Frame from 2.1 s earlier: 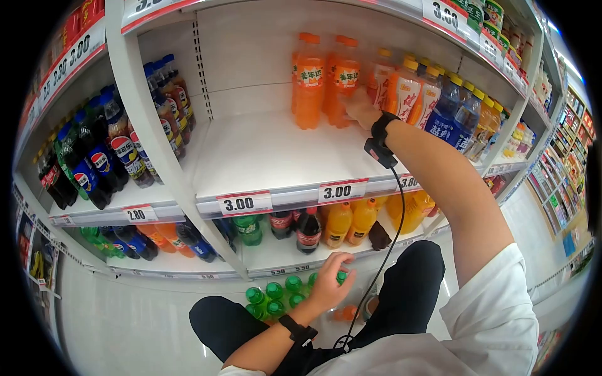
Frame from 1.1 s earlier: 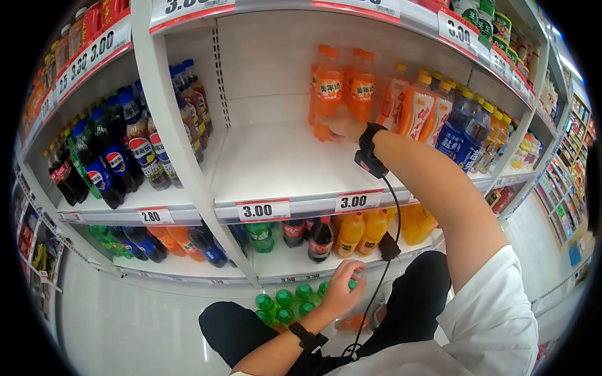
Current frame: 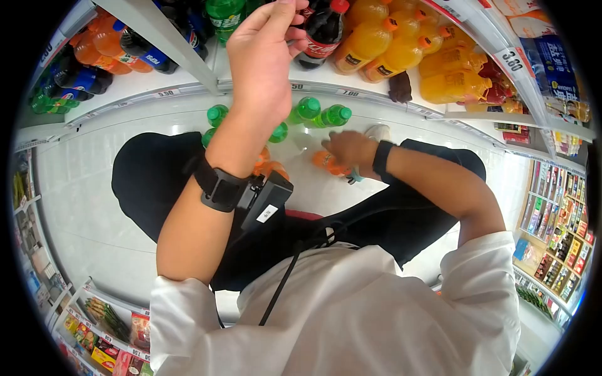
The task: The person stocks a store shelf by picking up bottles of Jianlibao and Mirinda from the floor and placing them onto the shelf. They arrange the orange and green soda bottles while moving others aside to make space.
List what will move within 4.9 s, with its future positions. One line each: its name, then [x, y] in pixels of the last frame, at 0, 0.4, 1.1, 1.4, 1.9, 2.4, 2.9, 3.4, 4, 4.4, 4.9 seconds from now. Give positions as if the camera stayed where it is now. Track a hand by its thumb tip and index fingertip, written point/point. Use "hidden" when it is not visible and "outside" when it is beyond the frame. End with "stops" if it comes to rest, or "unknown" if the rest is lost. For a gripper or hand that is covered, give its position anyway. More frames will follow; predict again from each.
orange Mirinda bottle: [328, 162] [323, 161] [366, 118] [348, 105] [330, 94] [336, 107] [339, 112] [350, 116] [351, 106] [354, 108] [358, 117]
orange Mirinda bottle: [272, 171] [272, 171] [272, 171] [272, 171] [333, 188] [408, 210] [477, 231] hidden hidden hidden hidden
left hand: outside/[303, 9] outside/[310, 13] [402, 136]/[391, 105] [381, 100]/[374, 82] [316, 26]/[353, 60] [323, 42]/[372, 72] [342, 68]/[385, 89] [368, 82]/[402, 105] [360, 65]/[397, 92] [365, 67]/[399, 98] [372, 81]/[401, 112]
right hand: [334, 156]/[329, 145] [337, 173]/[328, 168] [437, 80]/[434, 74] [356, 110]/[345, 114] [272, 173]/[272, 179] [295, 191]/[286, 184] [471, 248]/[487, 220] unknown

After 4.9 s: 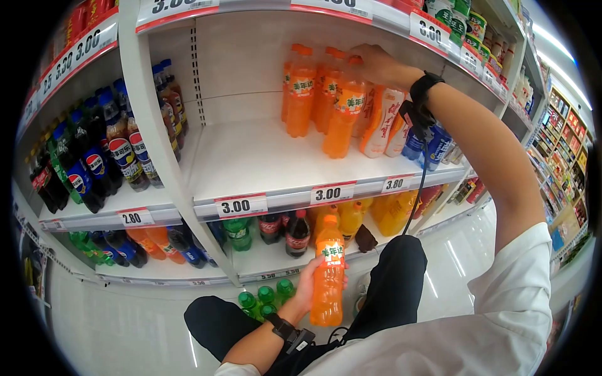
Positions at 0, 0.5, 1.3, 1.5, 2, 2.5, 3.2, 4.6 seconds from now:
orange Mirinda bottle: [328, 272] [333, 275] [338, 279] [337, 279] [336, 278] [334, 268] [312, 101] [310, 106]
left hand: [321, 253]/[341, 259] [325, 256]/[346, 261] [334, 261]/[351, 265] [333, 261]/[351, 265] [331, 260]/[349, 263] [334, 283]/[337, 250] [319, 254]/[330, 241] [314, 246]/[324, 236]
right hand: [345, 66]/[350, 59] [341, 65]/[348, 57] [346, 64]/[347, 53] [348, 63]/[349, 55] [360, 105]/[357, 90] [336, 276]/[328, 236] [308, 89]/[316, 75] [335, 123]/[337, 93]

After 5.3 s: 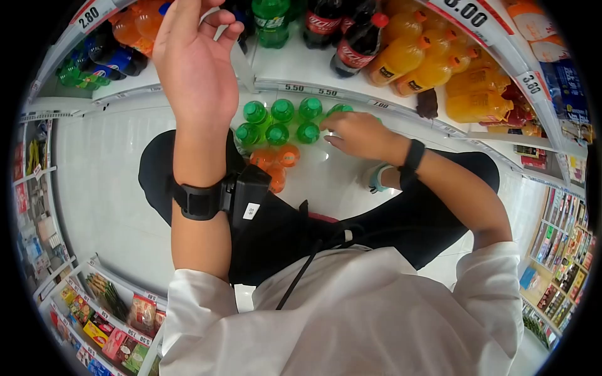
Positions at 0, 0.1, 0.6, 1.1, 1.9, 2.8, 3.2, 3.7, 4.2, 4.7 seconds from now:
orange Mirinda bottle: [287, 155] [287, 155] [279, 161] [321, 179] [369, 160] hidden hidden hidden hidden hidden
left hand: outside [167, 9]/[194, 1] [140, 63]/[154, 98] [301, 142]/[297, 121] [361, 230]/[371, 167] [384, 197]/[383, 117] [384, 200]/[392, 146] [383, 198]/[390, 152] [385, 201]/[393, 158] [389, 203]/[396, 163]
right hand: [332, 138]/[328, 128] [318, 145]/[314, 135] [290, 163]/[286, 160] [328, 171]/[321, 158] [465, 66]/[427, 16] unknown

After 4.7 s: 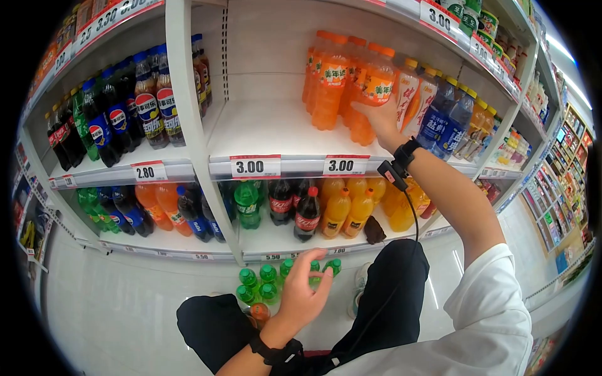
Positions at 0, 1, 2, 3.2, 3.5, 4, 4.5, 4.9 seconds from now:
right hand: [353, 101]/[371, 88] [352, 111]/[363, 99] [352, 109]/[362, 98] [329, 207]/[326, 206] [356, 194]/[355, 195] [364, 194]/[355, 200] [336, 205]/[331, 213] [327, 209]/[324, 217]

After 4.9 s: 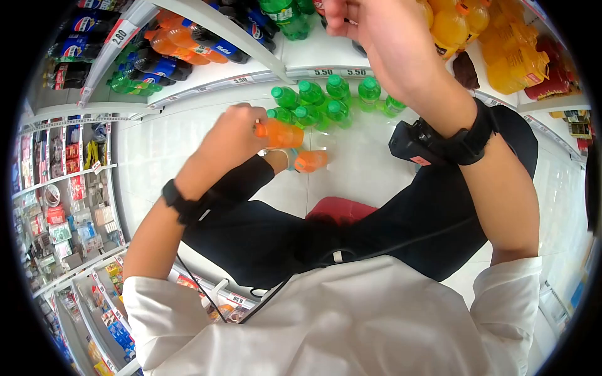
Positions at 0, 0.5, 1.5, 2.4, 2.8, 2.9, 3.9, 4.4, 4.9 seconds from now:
orange Mirinda bottle: [280, 134] [175, 11] hidden hidden hidden hidden hidden hidden hidden
right hand: outside outside/[290, 22] unknown

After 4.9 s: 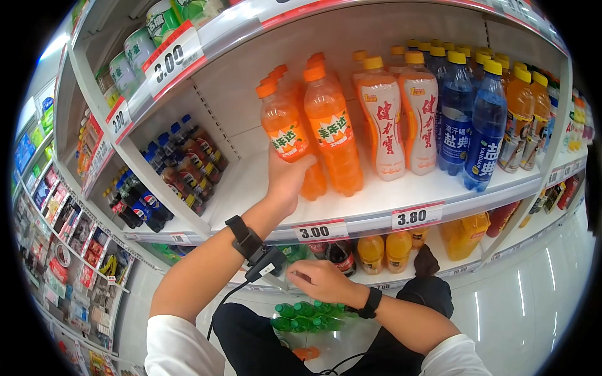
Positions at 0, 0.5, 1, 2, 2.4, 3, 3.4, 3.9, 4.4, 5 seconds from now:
orange Mirinda bottle: [306, 353] [306, 353] [306, 353] [305, 353] [303, 358] [280, 349] [275, 273] [245, 255] [256, 256] [264, 253]
left hand: [315, 156]/[296, 132] [312, 153]/[299, 132] [312, 160]/[292, 134] [297, 363]/[300, 351] [309, 359]/[307, 358] [247, 368]/[242, 358] [287, 350]/[282, 294] [272, 300]/[274, 280] [291, 302]/[284, 279] [292, 299]/[289, 272]

